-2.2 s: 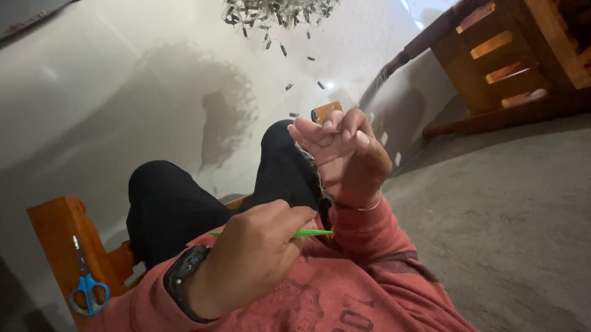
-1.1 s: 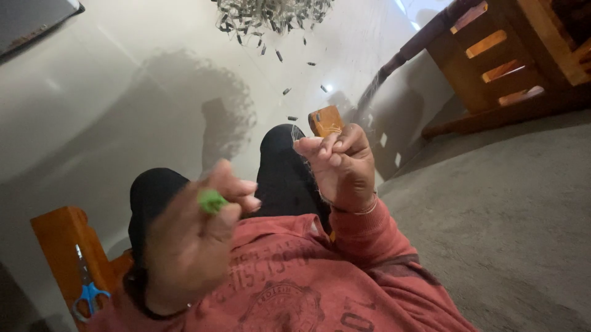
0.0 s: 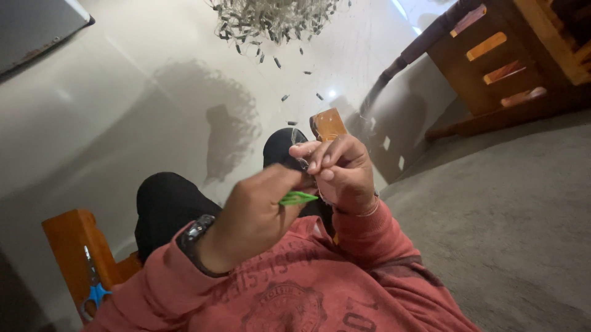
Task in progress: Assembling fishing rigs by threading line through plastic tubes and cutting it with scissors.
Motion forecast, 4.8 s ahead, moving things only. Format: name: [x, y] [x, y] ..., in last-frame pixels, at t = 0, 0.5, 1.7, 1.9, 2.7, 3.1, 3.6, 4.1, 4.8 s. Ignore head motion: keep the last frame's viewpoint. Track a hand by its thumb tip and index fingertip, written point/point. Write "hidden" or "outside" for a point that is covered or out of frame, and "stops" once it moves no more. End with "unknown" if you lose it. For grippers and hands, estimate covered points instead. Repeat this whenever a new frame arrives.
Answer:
green plastic netting needle: [291, 198] [284, 206] [237, 166] [259, 164] [296, 165] [299, 247] [274, 237] [296, 263] [296, 194]
fishing net edge with cord: [307, 168] [306, 169] [315, 180] [316, 181] [300, 160] [291, 149] [310, 183] [307, 178] [314, 184]
left hand: [311, 193]/[310, 184] [313, 203]/[314, 191] [267, 164]/[303, 149] [278, 161]/[314, 151] [345, 187]/[346, 157] [305, 266]/[291, 255] [286, 208]/[274, 166] [313, 232]/[293, 214] [302, 208]/[298, 168]
right hand: [322, 174]/[328, 166] [341, 191]/[333, 188] [340, 193]/[344, 187] [341, 194]/[344, 190] [325, 190]/[335, 189] [318, 185]/[317, 178] [329, 186]/[333, 180] stops

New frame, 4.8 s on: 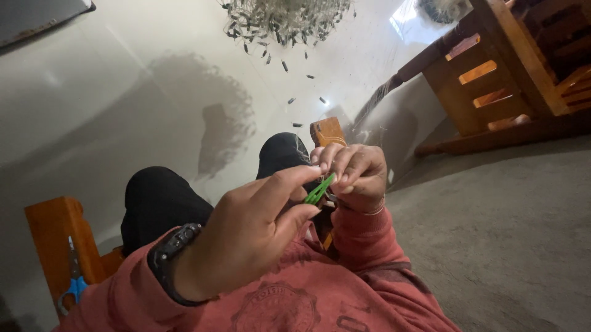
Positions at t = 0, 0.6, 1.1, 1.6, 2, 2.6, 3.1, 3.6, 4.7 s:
green plastic netting needle: [312, 197] [302, 210] [286, 181] [113, 295] [204, 250] [255, 290] [275, 249] [293, 174] [312, 165]
fishing net edge with cord: [326, 189] [325, 186] [319, 179] [319, 178] [318, 178] [317, 177] [317, 183] [321, 187] hidden
left hand: [315, 211]/[317, 172] [308, 185]/[307, 163] [279, 164]/[268, 138] [106, 293]/[150, 269] [215, 250]/[233, 221] [249, 292]/[259, 299] [282, 252]/[268, 256] [279, 184]/[298, 168] [354, 180]/[367, 166]
right hand: [340, 189]/[345, 184] [338, 192]/[341, 187] [335, 193]/[336, 189] [335, 191]/[336, 186] [334, 190]/[335, 186] [336, 187]/[334, 183] [339, 194]/[339, 188] [344, 198]/[343, 192] [338, 195]/[336, 193]

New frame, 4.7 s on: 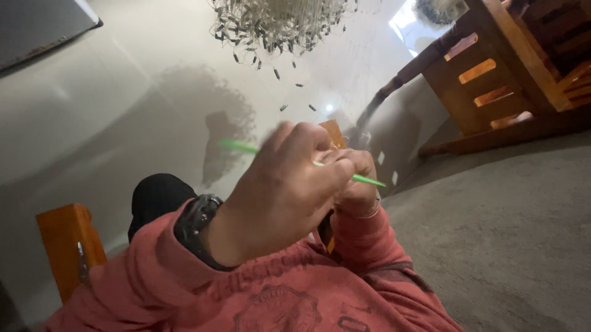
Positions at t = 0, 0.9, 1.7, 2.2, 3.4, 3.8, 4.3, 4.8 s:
green plastic netting needle: [303, 163] [298, 234] [331, 279] [326, 256] [324, 217] [308, 190] [303, 153] [139, 176]
fishing net edge with cord: hidden [320, 186] [309, 173] [310, 170] [312, 169] [320, 181] [323, 182] [318, 176]
left hand: [344, 176]/[356, 162] [300, 200]/[293, 177] [342, 259]/[332, 246] [338, 231]/[321, 227] [327, 198]/[311, 200] [309, 162]/[303, 122] [291, 125]/[285, 129] [93, 189]/[104, 159]
right hand: [332, 193]/[331, 192] [330, 194]/[331, 187] [360, 187]/[362, 184] [349, 181]/[353, 174] [339, 174]/[345, 165] [339, 181]/[342, 170] [336, 184]/[339, 176] [335, 181]/[336, 175]

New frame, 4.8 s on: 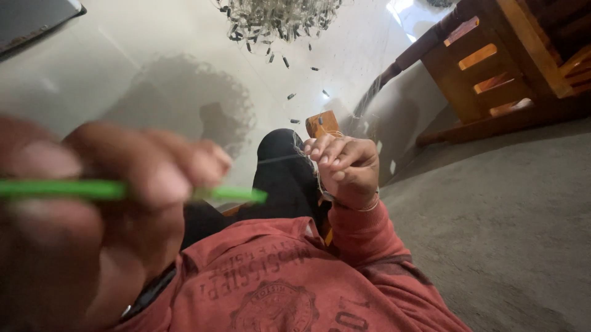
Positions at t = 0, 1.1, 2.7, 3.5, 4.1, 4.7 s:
green plastic netting needle: [111, 191] [189, 262] hidden hidden hidden hidden
blue-handled scissors: [69, 286] [69, 286] [69, 286] [79, 279] [220, 197] [305, 157]
fishing net edge with cord: [315, 172] [313, 174] [312, 157] [315, 160] [310, 159] [311, 156]
left hand: [54, 211]/[66, 175] [235, 282]/[223, 293] [170, 250]/[149, 235] [81, 292]/[79, 297] [208, 198]/[197, 176] [257, 157]/[266, 136]
right hand: [333, 177]/[334, 170] [330, 179]/[331, 173] [357, 133]/[343, 124] [330, 141]/[330, 135] [329, 132]/[324, 127] [333, 129]/[326, 124]

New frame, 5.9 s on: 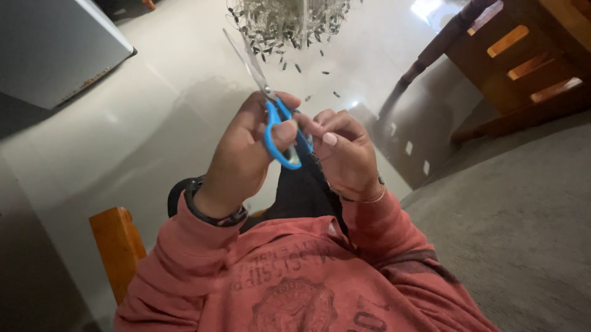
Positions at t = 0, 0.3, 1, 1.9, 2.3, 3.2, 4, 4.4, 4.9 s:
blue-handled scissors: [271, 104] [233, 107] [197, 108] [202, 110] [200, 114] [215, 119] hidden [157, 217] [126, 286]
fishing net edge with cord: [316, 161] [301, 161] [296, 153] [296, 157] [297, 159] [302, 161] [297, 157] [306, 158] [315, 159]
left hand: [291, 124]/[297, 106] [271, 132]/[278, 112] [266, 133]/[266, 112] [279, 139]/[270, 114] [279, 141]/[270, 114] [287, 146]/[275, 120] [276, 154]/[265, 122] [176, 224]/[157, 207] [139, 286]/[135, 300]
right hand: [325, 138]/[324, 135] [329, 123]/[302, 122] [324, 117]/[317, 120] [312, 126]/[296, 121] [294, 136]/[287, 122] [310, 142]/[313, 140] [320, 144]/[322, 144] [331, 146]/[333, 144] [337, 142]/[338, 141]

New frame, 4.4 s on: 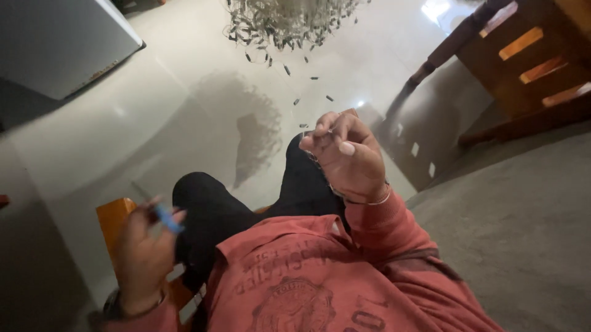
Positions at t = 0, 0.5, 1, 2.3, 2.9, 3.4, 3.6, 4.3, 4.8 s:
green plastic netting needle: hidden hidden hidden hidden hidden hidden [287, 227] outside [493, 88]
blue-handled scissors: [161, 212] [130, 278] [137, 268] [137, 268] [137, 268] [137, 268] [137, 268] hidden hidden
fishing net edge with cord: [312, 159] [321, 160] [323, 160] [334, 166] [335, 170] [333, 165] [334, 165] [340, 166] [336, 179]
left hand: [181, 219]/[163, 202] [143, 277]/[139, 292] [205, 223]/[202, 213] [327, 147]/[325, 150] [328, 159]/[319, 160] unknown
right hand: [338, 147]/[340, 145] [344, 144]/[346, 143] [353, 137]/[353, 138] [349, 145]/[339, 132] [355, 176]/[355, 172] [360, 177]/[357, 170] [364, 161]/[356, 157] [386, 156]/[350, 151] [383, 180]/[350, 162]

